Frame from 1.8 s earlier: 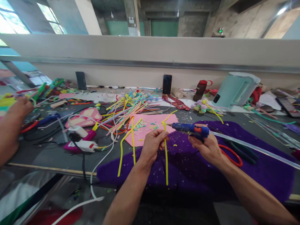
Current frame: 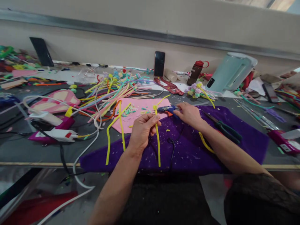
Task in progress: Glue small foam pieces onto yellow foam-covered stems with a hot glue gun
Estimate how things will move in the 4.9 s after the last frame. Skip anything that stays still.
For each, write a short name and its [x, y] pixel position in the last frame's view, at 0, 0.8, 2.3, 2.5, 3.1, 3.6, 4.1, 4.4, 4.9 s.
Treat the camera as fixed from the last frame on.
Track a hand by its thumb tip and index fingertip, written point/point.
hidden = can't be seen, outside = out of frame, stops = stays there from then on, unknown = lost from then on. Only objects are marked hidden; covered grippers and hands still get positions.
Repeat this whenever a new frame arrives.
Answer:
yellow stem with bud: [158, 136] [160, 142] [163, 147] [163, 146] [155, 152] [151, 152] [150, 152] [149, 152] [156, 150]
small yellow foam piece: [168, 130] [169, 122] [171, 125] [171, 126] [179, 121] [176, 126] [175, 127] [174, 128] hidden
left hand: [159, 117]/[158, 121] [165, 121]/[164, 125] [170, 125]/[167, 131] [171, 126]/[167, 131] [172, 131]/[171, 136] [170, 134]/[172, 138] [172, 134]/[172, 139] [171, 135]/[172, 139] [172, 129]/[172, 134]
right hand: [174, 112]/[175, 111] [173, 124]/[171, 123] [174, 124]/[174, 126] [173, 125]/[172, 127] [183, 120]/[181, 121] [180, 127]/[177, 128] [180, 127]/[176, 129] [179, 128]/[174, 130] [183, 119]/[176, 115]

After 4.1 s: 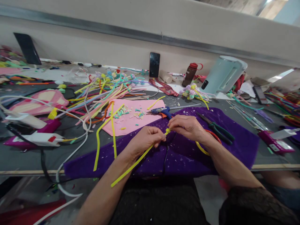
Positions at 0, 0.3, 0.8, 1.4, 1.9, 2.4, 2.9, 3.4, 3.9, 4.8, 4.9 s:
yellow stem with bud: [142, 157] [141, 157] [148, 155] [147, 156] [146, 155] [150, 148] [155, 148] [165, 152] [159, 152] [143, 160] [142, 161]
left hand: [165, 137]/[165, 142] [164, 137]/[165, 142] [164, 132]/[165, 137] [166, 135]/[167, 142] [165, 132]/[165, 138] [163, 129]/[164, 136] [161, 128]/[161, 131] [162, 128]/[161, 128] [160, 125]/[162, 130] [150, 139]/[155, 143] [149, 137]/[154, 143]
right hand: [173, 129]/[169, 132] [172, 131]/[168, 133] [177, 122]/[169, 117] [172, 136]/[167, 128] [172, 135]/[167, 119] [171, 134]/[166, 126] [166, 131]/[164, 129] [159, 137]/[160, 140] [162, 136]/[164, 140] [136, 116]/[138, 117] [136, 113]/[136, 114]

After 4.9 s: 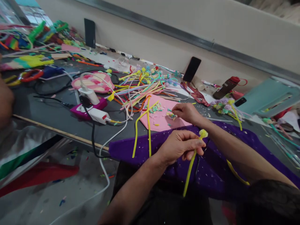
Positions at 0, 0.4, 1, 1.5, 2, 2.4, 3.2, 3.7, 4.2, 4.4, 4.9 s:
yellow stem with bud: [192, 162] [191, 160] [187, 158] [198, 160] [199, 159] [201, 160] [200, 160] [199, 163] [197, 163] [192, 164] [192, 167]
small pale lilac foam piece: hidden hidden [187, 112] [205, 135] [202, 138] [203, 140] [204, 140] [202, 137] [201, 137] [206, 132] [201, 136]
left hand: [204, 142]/[205, 148] [205, 143]/[204, 150] [196, 132]/[197, 138] [201, 136]/[198, 138] [202, 138]/[199, 141] [203, 140]/[199, 144] [204, 141]/[199, 143] [202, 138]/[198, 142] [201, 137]/[197, 141] [200, 136]/[199, 139] [199, 135]/[198, 140]
right hand: [174, 111]/[172, 113] [166, 107]/[164, 107] [189, 114]/[187, 113] [208, 138]/[206, 129] [205, 140]/[202, 136] [209, 143]/[204, 141] [210, 143]/[205, 142] [209, 136]/[203, 135] [205, 138]/[203, 138] [209, 134]/[207, 134] [205, 139]/[202, 137]

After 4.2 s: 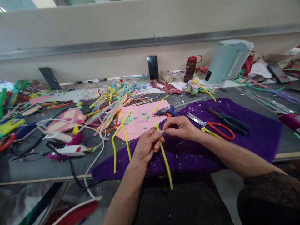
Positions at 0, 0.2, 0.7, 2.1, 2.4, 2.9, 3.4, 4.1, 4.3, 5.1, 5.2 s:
blue hot glue gun: [166, 111] [166, 111] [166, 111] [166, 111] [166, 111] [166, 111] [168, 111] [170, 101] [178, 98] [185, 123] [185, 123]
yellow stem with bud: [165, 156] [161, 159] [161, 162] [163, 163] [163, 163] [164, 162] [162, 164] [159, 165] [157, 163] [161, 155] [161, 154]
small pale lilac foam piece: [163, 131] [165, 125] [163, 130] hidden hidden hidden hidden hidden hidden hidden hidden
left hand: [162, 132]/[163, 136] [161, 131]/[164, 133] [161, 131]/[164, 135] [163, 133]/[163, 138] [163, 132]/[162, 138] [164, 133]/[163, 140] [161, 132]/[161, 137] [155, 131]/[157, 135] [151, 130]/[154, 134] [157, 131]/[158, 136] [157, 131]/[158, 135]
right hand: [166, 131]/[165, 131] [168, 126]/[167, 126] [166, 132]/[165, 131] [168, 134]/[164, 135] [168, 134]/[165, 135] [168, 135]/[166, 136] [177, 112]/[177, 112] [176, 111]/[176, 108] [183, 106]/[180, 108] [187, 136]/[183, 132] [187, 136]/[184, 133]

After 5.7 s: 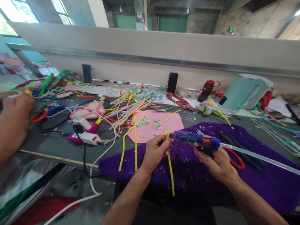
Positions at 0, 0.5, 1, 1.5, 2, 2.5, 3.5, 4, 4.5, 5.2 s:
blue hot glue gun: [198, 139] [197, 140] [196, 140] [196, 140] [197, 140] [193, 121] [177, 128] stops
yellow stem with bud: [170, 163] [170, 163] [170, 163] [170, 164] [170, 163] [169, 162] [166, 173] [167, 166] [169, 164] [156, 168]
small pale lilac foam piece: hidden hidden hidden hidden hidden hidden hidden hidden [176, 129] [183, 141]
left hand: [171, 140]/[171, 145] [171, 140]/[171, 145] [171, 141]/[171, 145] [171, 141]/[171, 145] [171, 141]/[170, 145] [170, 139]/[169, 144] [170, 140]/[170, 146] [170, 139]/[169, 141] [174, 140]/[174, 145] [178, 149]/[180, 154]
right hand: [198, 153]/[196, 149] [198, 152]/[195, 145] [197, 153]/[195, 143] [198, 153]/[196, 144] [197, 152]/[196, 143] [195, 132]/[196, 133] [175, 142]/[172, 142] [173, 137]/[171, 137] [178, 130]/[177, 130] [186, 140]/[185, 141]

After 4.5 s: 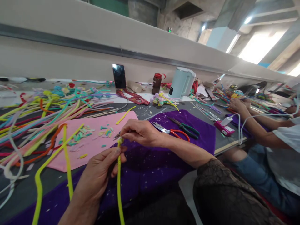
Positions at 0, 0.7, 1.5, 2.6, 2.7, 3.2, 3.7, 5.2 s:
yellow stem with bud: [120, 184] [100, 201] [98, 205] [99, 204] [98, 206] [93, 206] [95, 205] [113, 191]
small pale lilac foam piece: [120, 137] [132, 148] [132, 151] hidden hidden hidden hidden hidden
left hand: [122, 151]/[125, 155] [128, 159]/[134, 163] [129, 160]/[135, 164] [130, 160]/[135, 164] [130, 159]/[135, 163] [123, 160]/[127, 169] [125, 160]/[129, 169] [130, 165]/[131, 165]
right hand: [122, 137]/[122, 138] [134, 146]/[134, 147] [135, 150]/[134, 152] [135, 152]/[132, 153] [135, 149]/[130, 150] [133, 162]/[121, 148] [131, 165]/[124, 157] [132, 164]/[126, 157]

